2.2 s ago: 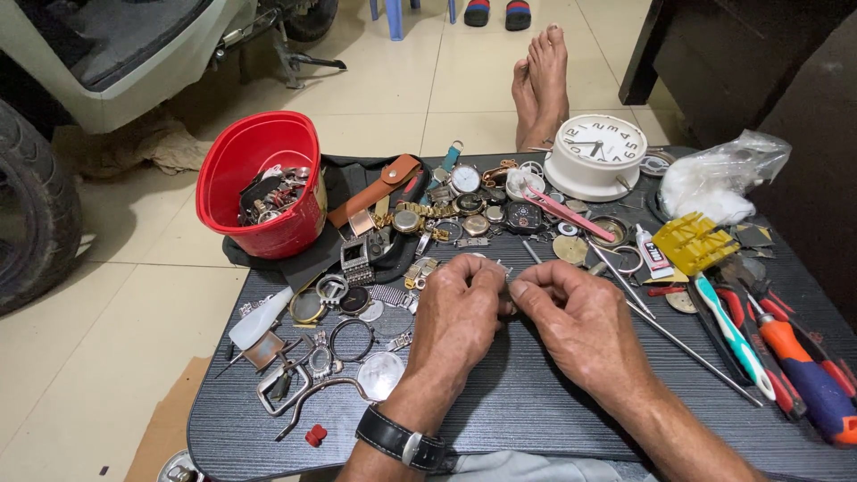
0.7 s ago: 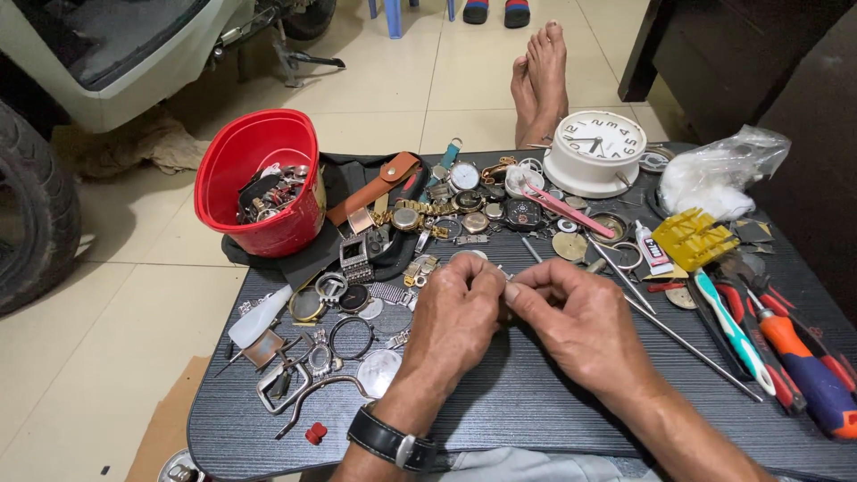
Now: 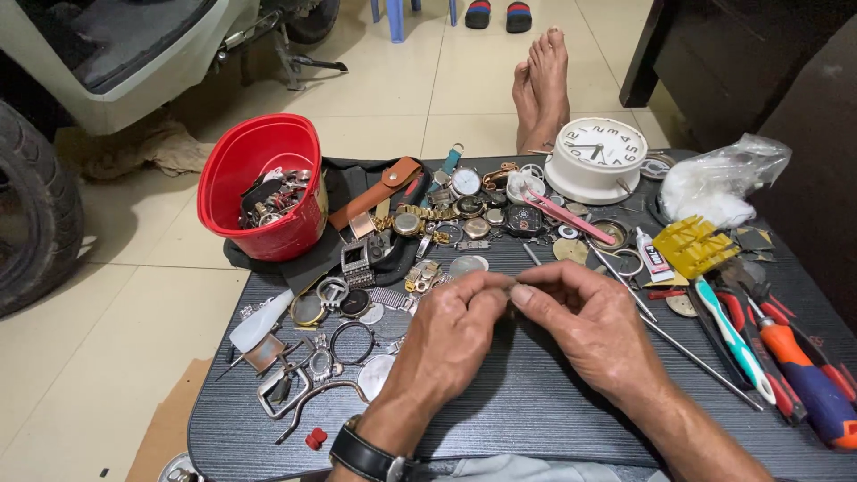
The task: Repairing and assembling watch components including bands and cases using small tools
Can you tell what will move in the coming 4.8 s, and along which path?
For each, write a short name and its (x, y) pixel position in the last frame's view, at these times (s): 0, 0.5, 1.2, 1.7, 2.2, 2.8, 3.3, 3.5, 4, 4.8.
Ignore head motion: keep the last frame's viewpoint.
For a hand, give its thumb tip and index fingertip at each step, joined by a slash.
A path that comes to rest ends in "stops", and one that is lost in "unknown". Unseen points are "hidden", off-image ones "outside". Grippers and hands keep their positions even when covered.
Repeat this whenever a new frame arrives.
silver metal-band wristwatch: (509, 297) (500, 300) (504, 309) (504, 311) (505, 312) (503, 311) (505, 309) (500, 315) (489, 315) (472, 316)
small metal hammer with thin handle: (680, 347) (628, 309) (565, 283) (599, 320) (594, 316) (578, 327) (616, 292) (627, 292) (671, 327) (671, 327)
left hand: (495, 295)/(514, 292) (511, 301)/(506, 301) (516, 312)/(510, 307) (518, 311)/(510, 306) (517, 314)/(510, 308) (519, 314)/(510, 309) (519, 313)/(514, 292) (521, 304)/(517, 304) (487, 277)/(487, 278) (460, 261)/(458, 264)
right hand: (520, 302)/(516, 289) (587, 282)/(601, 283) (578, 298)/(585, 299) (566, 304)/(564, 290) (563, 306)/(560, 296) (553, 317)/(550, 310) (599, 286)/(596, 279) (617, 288)/(611, 277) (520, 353)/(535, 333) (478, 370)/(485, 356)

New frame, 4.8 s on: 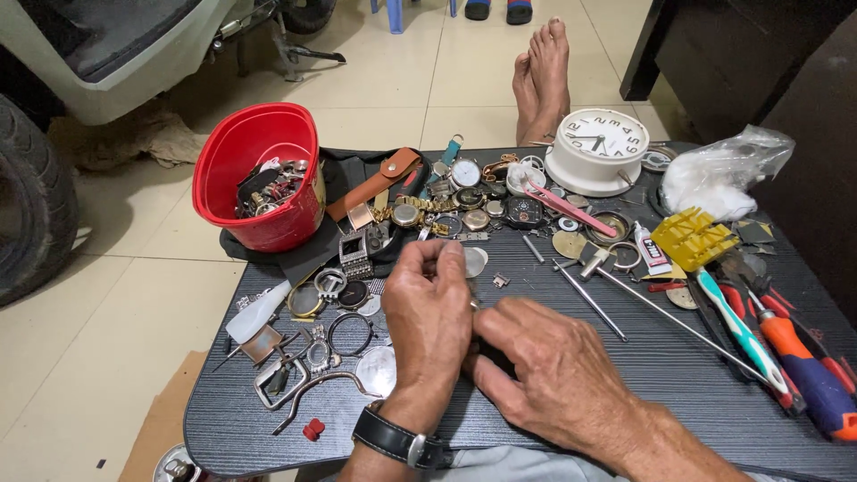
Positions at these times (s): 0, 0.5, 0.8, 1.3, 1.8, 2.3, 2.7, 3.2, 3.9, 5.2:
silver metal-band wristwatch: (473, 308) (485, 320) (521, 285) (514, 288) (513, 283) (507, 289) (505, 291) (475, 293) (452, 285) (471, 294)
small silver band link: (501, 280) (501, 280) hidden hidden hidden hidden hidden hidden hidden (484, 297)
left hand: (461, 253)/(458, 255) (455, 282)/(468, 246) (504, 287)/(513, 293) (507, 280)/(508, 299) (507, 287)/(510, 290) (508, 300)/(505, 273) (512, 303)/(506, 269) (501, 283)/(501, 297) (476, 270)/(483, 288) (458, 264)/(467, 280)
right hand: (478, 362)/(485, 348) (502, 320)/(483, 326) (538, 272)/(512, 279) (529, 286)/(510, 261) (532, 285)/(510, 271) (543, 282)/(522, 263) (544, 282)/(524, 262) (550, 278)/(538, 260) (501, 288)/(519, 282) (492, 298)/(507, 302)

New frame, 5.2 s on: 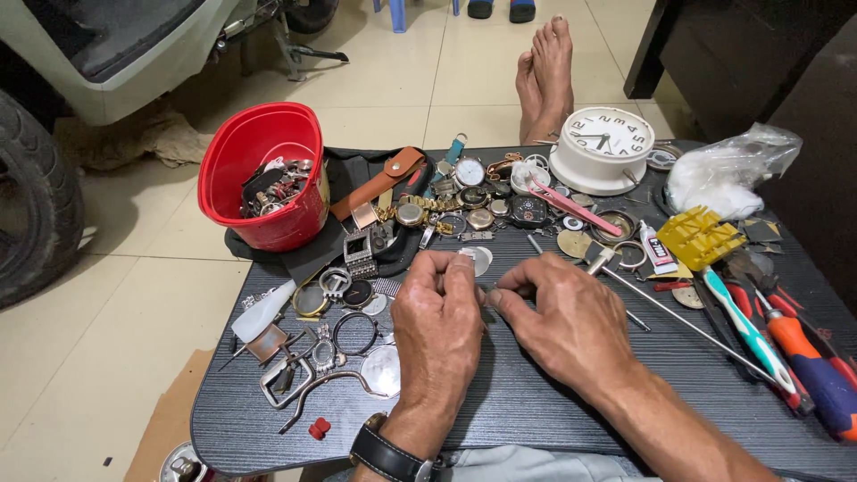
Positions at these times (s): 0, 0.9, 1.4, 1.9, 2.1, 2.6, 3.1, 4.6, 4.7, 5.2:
silver metal-band wristwatch: (475, 293) (459, 280) (481, 280) (483, 279) (479, 275) (482, 288) (484, 292) (502, 279) (501, 279) (511, 283)
small silver band link: (489, 296) (508, 280) (513, 289) (514, 281) (512, 280) hidden hidden (523, 274) stops
left hand: (463, 262)/(471, 278) (484, 268)/(486, 271) (500, 278)/(486, 265) (498, 284)/(490, 263) (491, 276)/(487, 244) (512, 275)/(505, 291) (510, 274)/(510, 283) (493, 282)/(504, 256) (498, 282)/(488, 246) (505, 286)/(503, 261)
right hand: (497, 297)/(512, 301) (514, 303)/(509, 281) (516, 309)/(508, 286) (514, 302)/(511, 281) (514, 301)/(513, 284) (517, 297)/(510, 279) (530, 285)/(515, 274) (540, 281)/(536, 261) stops

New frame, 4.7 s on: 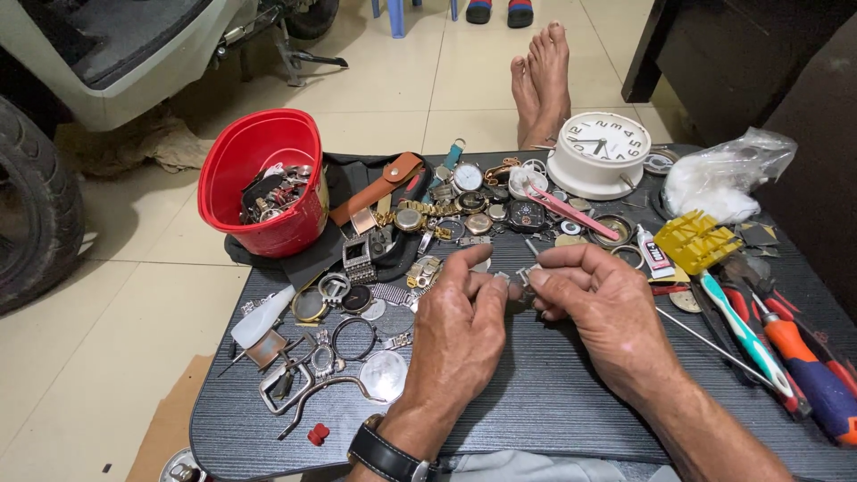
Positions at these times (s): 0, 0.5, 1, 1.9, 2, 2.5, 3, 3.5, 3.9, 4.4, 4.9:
silver metal-band wristwatch: (501, 284) (511, 288) (515, 288) (507, 289) (508, 287) (511, 288) (509, 286) (514, 285) (517, 291) (516, 297) (514, 298)
left hand: (498, 286)/(487, 251) (504, 291)/(502, 266) (511, 297)/(516, 287) (511, 295)/(517, 279) (510, 298)/(509, 268) (513, 297)/(503, 263) (513, 295)/(514, 280) (511, 291)/(518, 277) (512, 296)/(524, 284) (511, 301)/(508, 270) (510, 300)/(508, 274)
right hand: (540, 285)/(536, 266) (540, 283)/(535, 267) (536, 287)/(526, 265) (541, 290)/(535, 273) (545, 284)/(539, 266) (552, 282)/(541, 265) (545, 295)/(534, 260) (543, 287)/(542, 282) (543, 289)/(537, 274) (535, 296)/(527, 279) (533, 297)/(532, 269)

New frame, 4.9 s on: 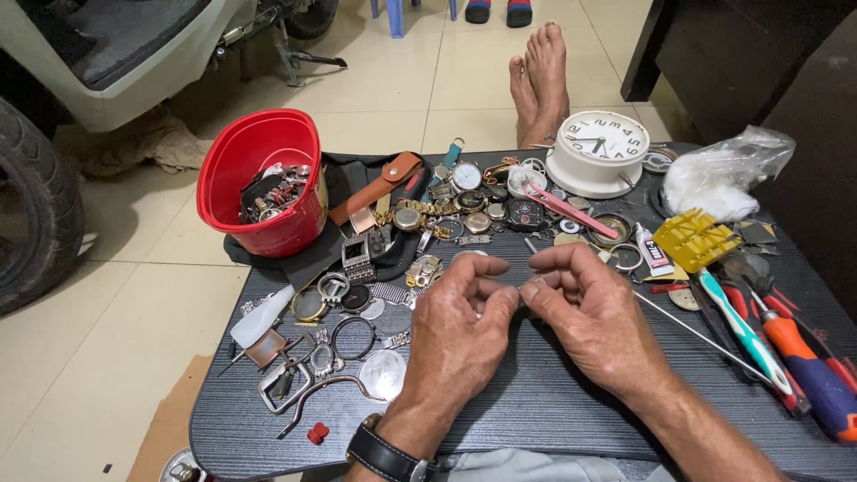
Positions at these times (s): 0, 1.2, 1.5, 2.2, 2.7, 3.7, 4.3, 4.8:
silver metal-band wristwatch: (512, 297) (518, 288) (518, 285) (478, 293) (468, 282) (489, 265) stops
left hand: (508, 299)/(506, 273) (511, 290)/(514, 291) (509, 287)/(511, 290) (500, 284)/(501, 292) (490, 269)/(496, 274) stops
right hand: (531, 296)/(530, 268) (533, 294)/(524, 278) (533, 305)/(521, 270) (540, 295)/(541, 258) (562, 297)/(559, 290) (539, 299)/(530, 293) (547, 286)/(528, 280) (541, 297)/(531, 281)

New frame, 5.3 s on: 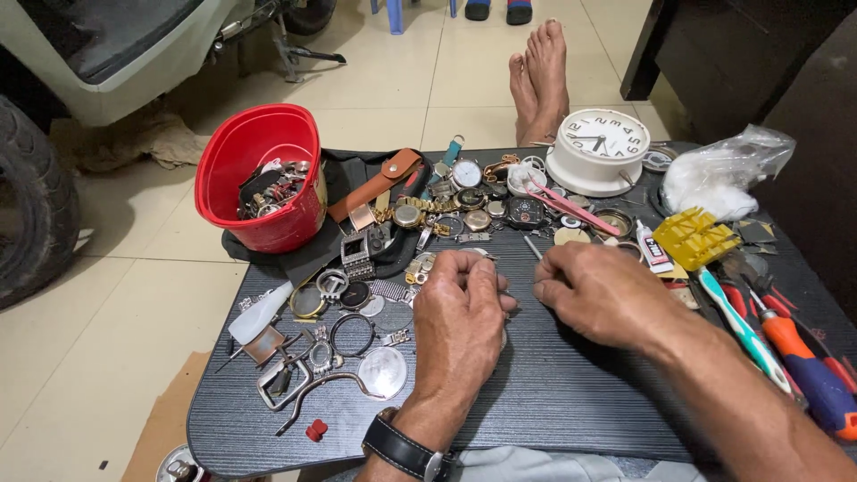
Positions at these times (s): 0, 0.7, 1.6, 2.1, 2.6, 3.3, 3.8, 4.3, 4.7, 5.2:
silver metal-band wristwatch: (487, 261) (490, 263) (506, 288) (506, 290) (507, 289) (508, 286) (505, 304) (484, 336) (501, 297) (508, 288)
left hand: (480, 267)/(491, 272) (483, 269)/(494, 272) (491, 271)/(508, 278) (493, 274)/(510, 284) (493, 272)/(510, 281) (496, 275)/(510, 285) (507, 282)/(516, 294) (504, 288)/(516, 301) (507, 301)/(523, 281) (514, 291)/(510, 285)
right hand: (545, 294)/(548, 298) (543, 285)/(533, 271) (521, 282)/(538, 254) (522, 282)/(538, 255) (523, 282)/(539, 257) (521, 284)/(537, 260) (524, 289)/(532, 257) (530, 296)/(524, 272) (529, 288)/(531, 270) (562, 272)/(564, 268)

